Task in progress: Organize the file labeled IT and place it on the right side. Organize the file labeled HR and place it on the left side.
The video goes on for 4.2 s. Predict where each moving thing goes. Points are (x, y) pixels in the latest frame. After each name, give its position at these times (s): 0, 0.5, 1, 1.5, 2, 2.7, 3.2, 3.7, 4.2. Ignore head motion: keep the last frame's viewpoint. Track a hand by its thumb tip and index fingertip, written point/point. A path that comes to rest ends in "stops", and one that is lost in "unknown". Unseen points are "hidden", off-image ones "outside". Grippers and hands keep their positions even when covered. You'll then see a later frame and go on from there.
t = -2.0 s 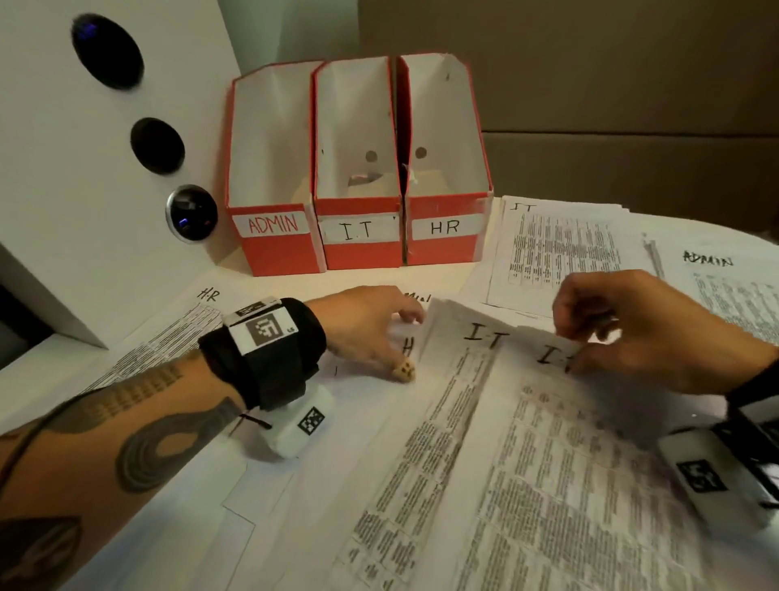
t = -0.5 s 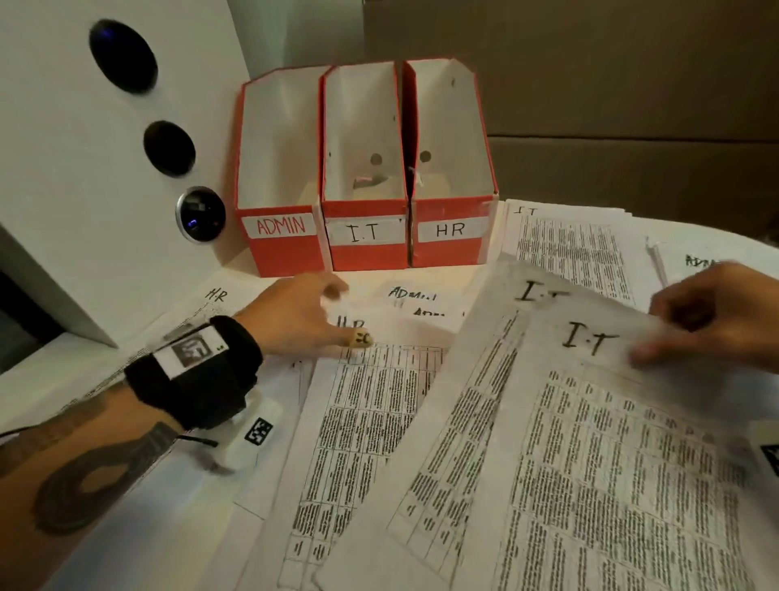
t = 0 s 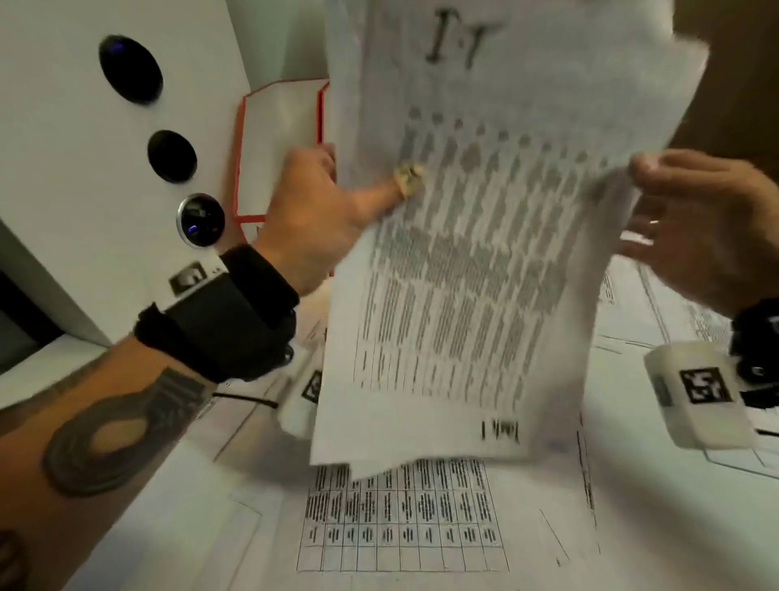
stack of printed sheets labeled IT: (481, 238) (459, 195) (442, 204) (457, 201) (577, 190) (551, 256) stops
stack of printed sheets labeled HR: (408, 506) (408, 506) (408, 506) (408, 506) (408, 506) (408, 506) (440, 455) (488, 463) (489, 462)
left hand: (413, 170)/(399, 155) (416, 163)/(369, 133) (417, 226)/(361, 241) (409, 242)/(385, 242) (381, 371)/(386, 311) (366, 391)/(363, 311) (391, 327)/(391, 322) (346, 385)/(336, 335) (401, 299)/(415, 303)
right hand: (622, 155)/(602, 165) (533, 148)/(546, 113) (480, 250)/(503, 199) (505, 236)/(529, 200) (613, 202)/(644, 180) (571, 249)/(595, 213) (402, 344)/(404, 318) (451, 376)/(457, 366) (460, 352)/(455, 336)

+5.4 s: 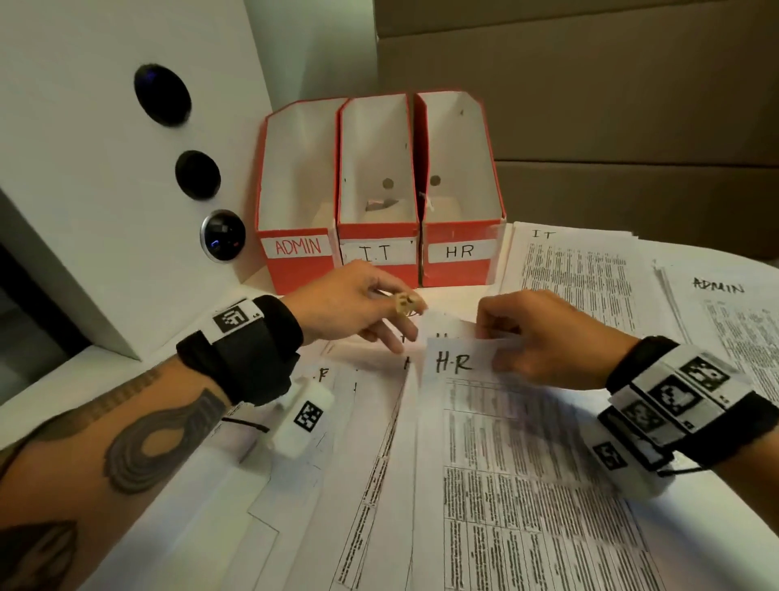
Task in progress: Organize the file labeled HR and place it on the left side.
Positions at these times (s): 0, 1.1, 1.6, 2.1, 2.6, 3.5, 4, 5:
stack of printed sheets labeled HR: (523, 481) (516, 471) (513, 462) (523, 449) (561, 475) (550, 477) (566, 478) (525, 450)
left hand: (415, 306)/(424, 310) (397, 323)/(407, 293) (399, 316)/(389, 281) (371, 291)/(373, 270) (406, 276)/(415, 278) (444, 321)/(452, 321) (386, 381)/(383, 347) (392, 336)/(391, 281)
right hand: (494, 362)/(485, 343) (508, 367)/(509, 361) (534, 359)/(528, 333) (576, 350)/(576, 334) (581, 409)/(547, 338) (539, 389)/(505, 364) (584, 393)/(556, 377) (563, 356)/(559, 344)

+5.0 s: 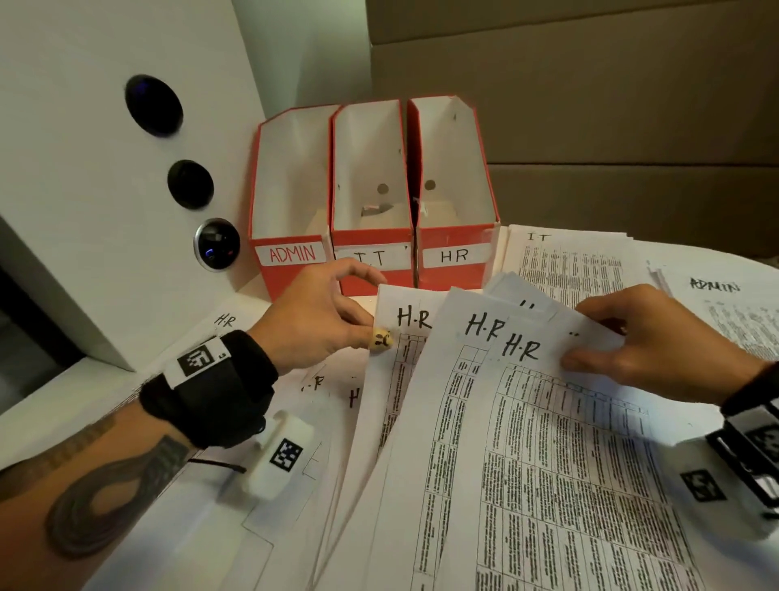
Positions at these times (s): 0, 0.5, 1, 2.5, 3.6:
stack of printed sheets labeled HR: (523, 457) (523, 453) (544, 446) (466, 166) (407, 212)
left hand: (387, 344)/(385, 288) (384, 338)/(365, 282) (395, 309)/(407, 299) (348, 195)/(338, 163) (283, 251)/(264, 200)
right hand: (560, 361)/(556, 348) (572, 369)/(571, 354) (610, 375)/(586, 328) (660, 139)/(677, 102) (687, 209)/(668, 200)

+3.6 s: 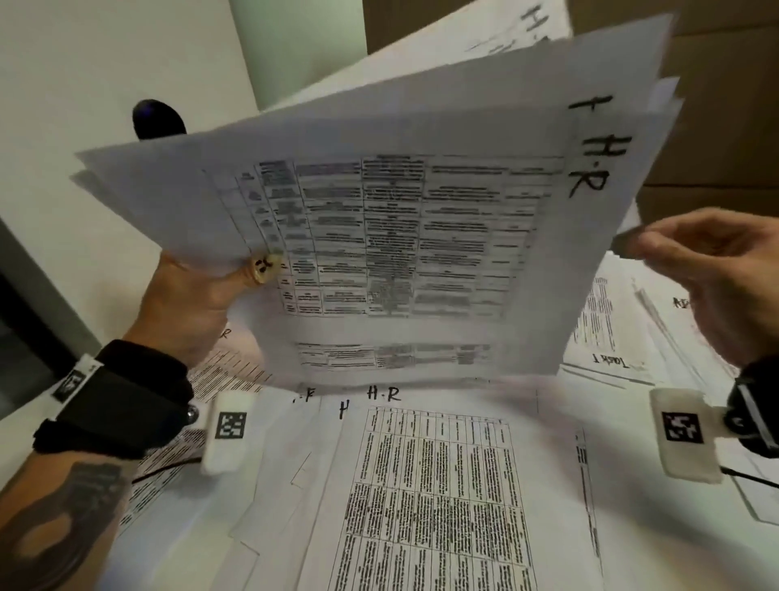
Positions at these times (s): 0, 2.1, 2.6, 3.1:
stack of printed sheets labeled HR: (396, 232) hidden (415, 283) (434, 201)

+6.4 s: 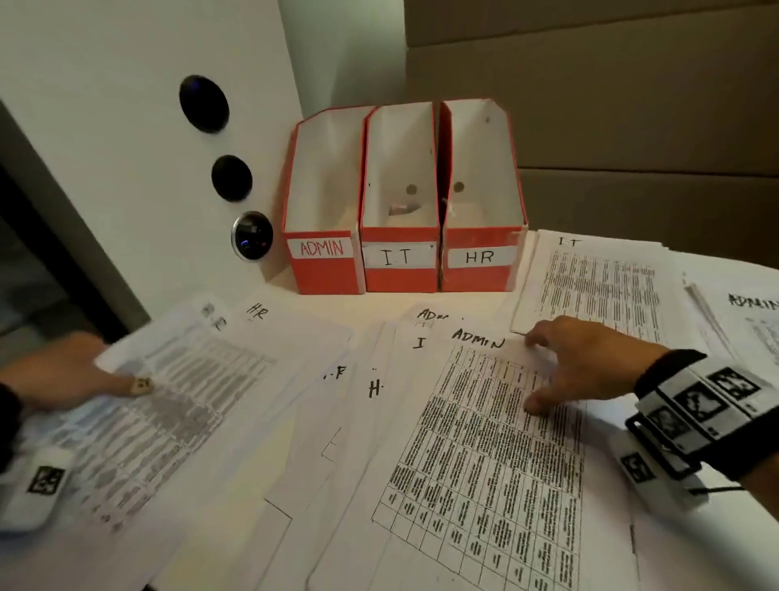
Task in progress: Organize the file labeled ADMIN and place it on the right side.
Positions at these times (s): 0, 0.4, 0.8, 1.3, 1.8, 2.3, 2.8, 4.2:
stack of printed sheets labeled HR: (164, 420) (169, 398) stops
stack of printed sheets labeled ADMIN: (487, 463) (487, 463) (485, 451) (478, 425) (457, 386) (474, 381) (467, 379) (475, 369)
left hand: (140, 389)/(113, 387) (244, 352)/(220, 314) (452, 395)/(421, 361) (453, 352)/(453, 333) (411, 291)/(417, 293) (411, 295)/(408, 279) (388, 306)/(393, 292) (375, 276)/(396, 285)
right hand: (520, 410)/(525, 342) (525, 418)/(536, 350) (517, 417)/(527, 349) (533, 325)/(546, 318) (582, 292)/(575, 274) (597, 309)/(589, 285) (604, 305)/(611, 297) (599, 297)/(582, 283)

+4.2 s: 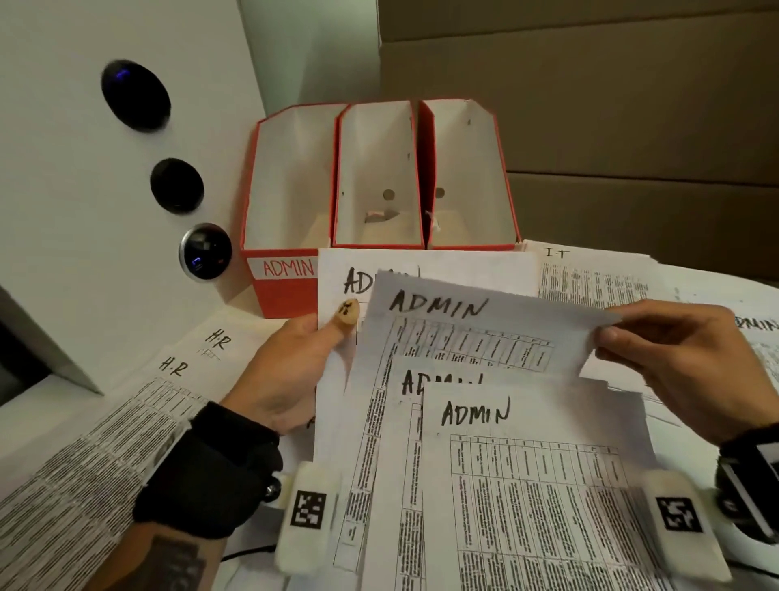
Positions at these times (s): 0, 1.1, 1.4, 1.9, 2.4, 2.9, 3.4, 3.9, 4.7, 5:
left hand: (352, 309)/(377, 316) (376, 325)/(381, 306) (374, 341)/(373, 318) (355, 309)/(357, 299) (361, 325)/(367, 305) (347, 312)/(360, 285) (368, 348)/(359, 260) (357, 315)/(330, 239) (332, 289)/(362, 293) (338, 289)/(368, 295)
right hand: (629, 349)/(593, 318) (598, 355)/(595, 332) (587, 342)/(591, 333) (621, 323)/(613, 311) (577, 339)/(569, 322) (620, 304)/(584, 349) (565, 339)/(569, 327) (575, 321)/(552, 307) (586, 322)/(587, 321) (612, 315)/(556, 335)

